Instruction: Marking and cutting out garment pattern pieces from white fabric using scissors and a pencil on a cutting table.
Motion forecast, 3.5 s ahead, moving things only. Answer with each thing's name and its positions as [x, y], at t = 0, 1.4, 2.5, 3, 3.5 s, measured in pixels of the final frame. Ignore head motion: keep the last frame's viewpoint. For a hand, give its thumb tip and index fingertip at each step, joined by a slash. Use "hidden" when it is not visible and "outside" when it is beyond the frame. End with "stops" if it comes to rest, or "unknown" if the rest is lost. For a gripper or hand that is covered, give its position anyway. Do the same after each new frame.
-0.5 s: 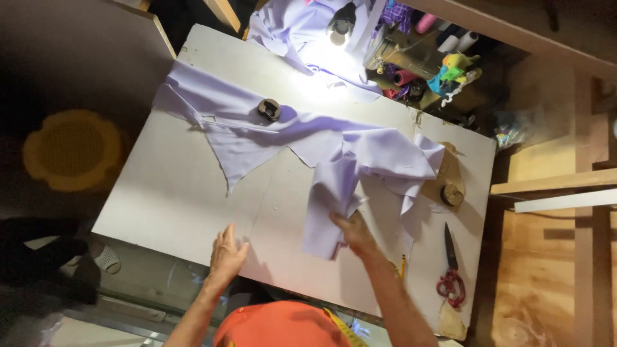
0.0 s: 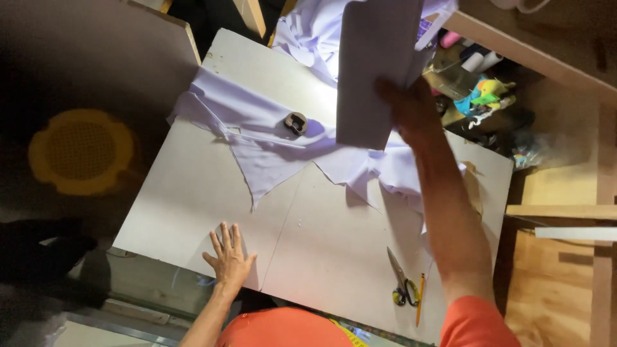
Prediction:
folded white fabric piece: [378, 67] outside hidden hidden hidden
right hand: [380, 86]/[383, 68] outside unknown

